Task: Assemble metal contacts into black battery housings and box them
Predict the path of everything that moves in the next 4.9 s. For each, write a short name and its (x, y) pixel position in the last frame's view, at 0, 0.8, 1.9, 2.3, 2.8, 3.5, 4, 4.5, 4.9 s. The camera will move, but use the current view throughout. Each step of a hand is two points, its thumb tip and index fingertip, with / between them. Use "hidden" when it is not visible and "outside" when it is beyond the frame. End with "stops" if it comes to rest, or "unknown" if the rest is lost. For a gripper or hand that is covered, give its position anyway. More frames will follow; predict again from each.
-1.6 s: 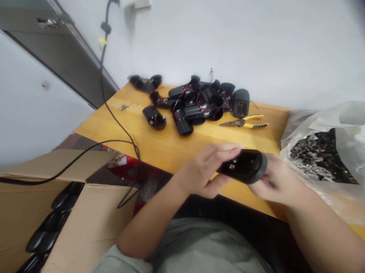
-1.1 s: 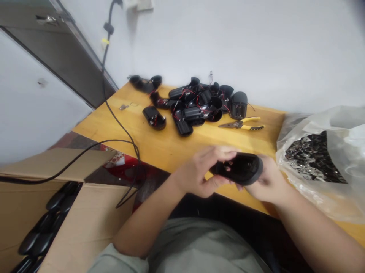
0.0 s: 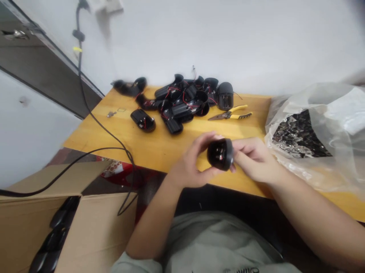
black battery housing: (220, 154) (220, 158) (209, 151) (212, 154) (222, 158) (226, 159) (219, 161) (221, 162) (220, 167)
left hand: (222, 173)/(215, 134) (223, 165)/(222, 141) (221, 168)/(217, 134) (224, 172)/(221, 136) (224, 168)/(228, 139) (227, 179)/(229, 143) (225, 182)/(225, 143) (225, 181)/(227, 145) (225, 184)/(229, 148)
right hand: (222, 153)/(229, 170) (219, 149)/(224, 153) (228, 146)/(228, 153) (228, 149)/(227, 153) (227, 150)/(229, 156) (217, 162)/(228, 164) (226, 155)/(224, 160) (222, 155)/(223, 160) (220, 156)/(219, 164)

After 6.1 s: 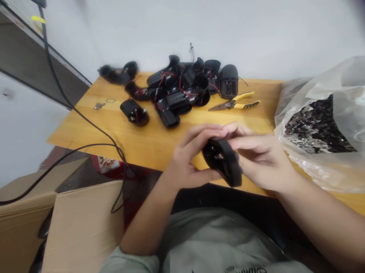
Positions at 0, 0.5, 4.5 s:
black battery housing: (223, 161) (211, 151) hidden
left hand: (234, 183)/(226, 133) (224, 166)/(219, 127) (178, 121)/(167, 109)
right hand: (228, 158)/(219, 158) (220, 150)/(222, 149) unknown

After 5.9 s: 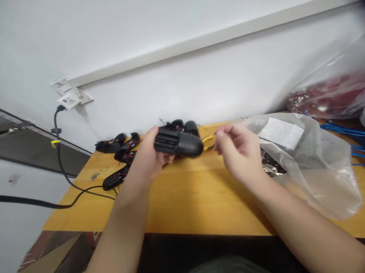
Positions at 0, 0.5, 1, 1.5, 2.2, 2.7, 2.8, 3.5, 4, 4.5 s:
black battery housing: (179, 143) (185, 150) (192, 152) (188, 154) (190, 150) (191, 154) (194, 160) (199, 189) (194, 173) (193, 165)
left hand: (160, 125)/(172, 138) (156, 130)/(183, 140) (187, 147)/(194, 144) unknown
right hand: (219, 134)/(216, 136) (189, 165)/(196, 139) (198, 148)/(193, 172) (191, 154)/(194, 166) (193, 153)/(191, 154) (192, 157)/(202, 167) (193, 164)/(196, 168) (198, 177)/(197, 178) (194, 170)/(196, 178) (193, 167)/(196, 173)

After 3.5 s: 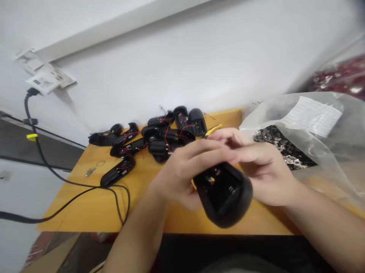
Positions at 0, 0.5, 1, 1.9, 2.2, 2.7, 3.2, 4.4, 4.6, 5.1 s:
black battery housing: (223, 193) (213, 171) (209, 159) (205, 152) (197, 143) (195, 139) (196, 140) (227, 170) (229, 168) (227, 165)
left hand: (226, 187)/(244, 158) (230, 207)/(231, 150) (221, 192)/(223, 149) (208, 168)/(215, 148) (205, 161)/(207, 140) (207, 140)/(205, 134) (193, 136)/(205, 135) (227, 177)/(227, 149) (228, 179)/(225, 150) (230, 186)/(224, 148)
right hand: (218, 175)/(219, 178) (212, 166)/(215, 177) (211, 163)/(214, 170) (211, 161)/(220, 167) (214, 156)/(220, 163) (212, 150)/(213, 152) (212, 151)/(206, 150) (223, 161)/(235, 177) (229, 165)/(245, 181) (228, 164)/(242, 184)

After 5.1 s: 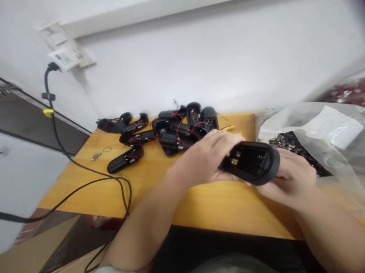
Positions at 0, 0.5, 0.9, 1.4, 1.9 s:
black battery housing: (250, 162) (249, 164) (248, 163) (254, 173) (251, 169)
left hand: (251, 183)/(247, 145) (250, 187)/(245, 149) (251, 191)/(245, 150) (258, 208)/(253, 154) (256, 202)/(251, 146)
right hand: (251, 161)/(267, 181) (249, 166)/(265, 180) (248, 167)/(267, 179) (253, 170)/(272, 185) (248, 163)/(252, 176)

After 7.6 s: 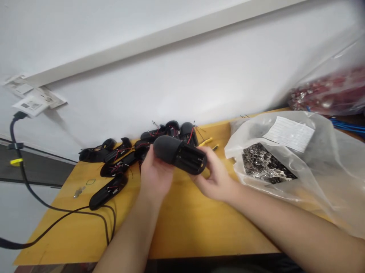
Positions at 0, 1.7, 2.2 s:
black battery housing: (180, 155) (192, 156) (187, 158)
left hand: (153, 144)/(162, 141) (187, 175)/(180, 148) (174, 160)/(186, 156)
right hand: (193, 172)/(192, 154) (191, 162)/(200, 175) (190, 159)/(194, 173)

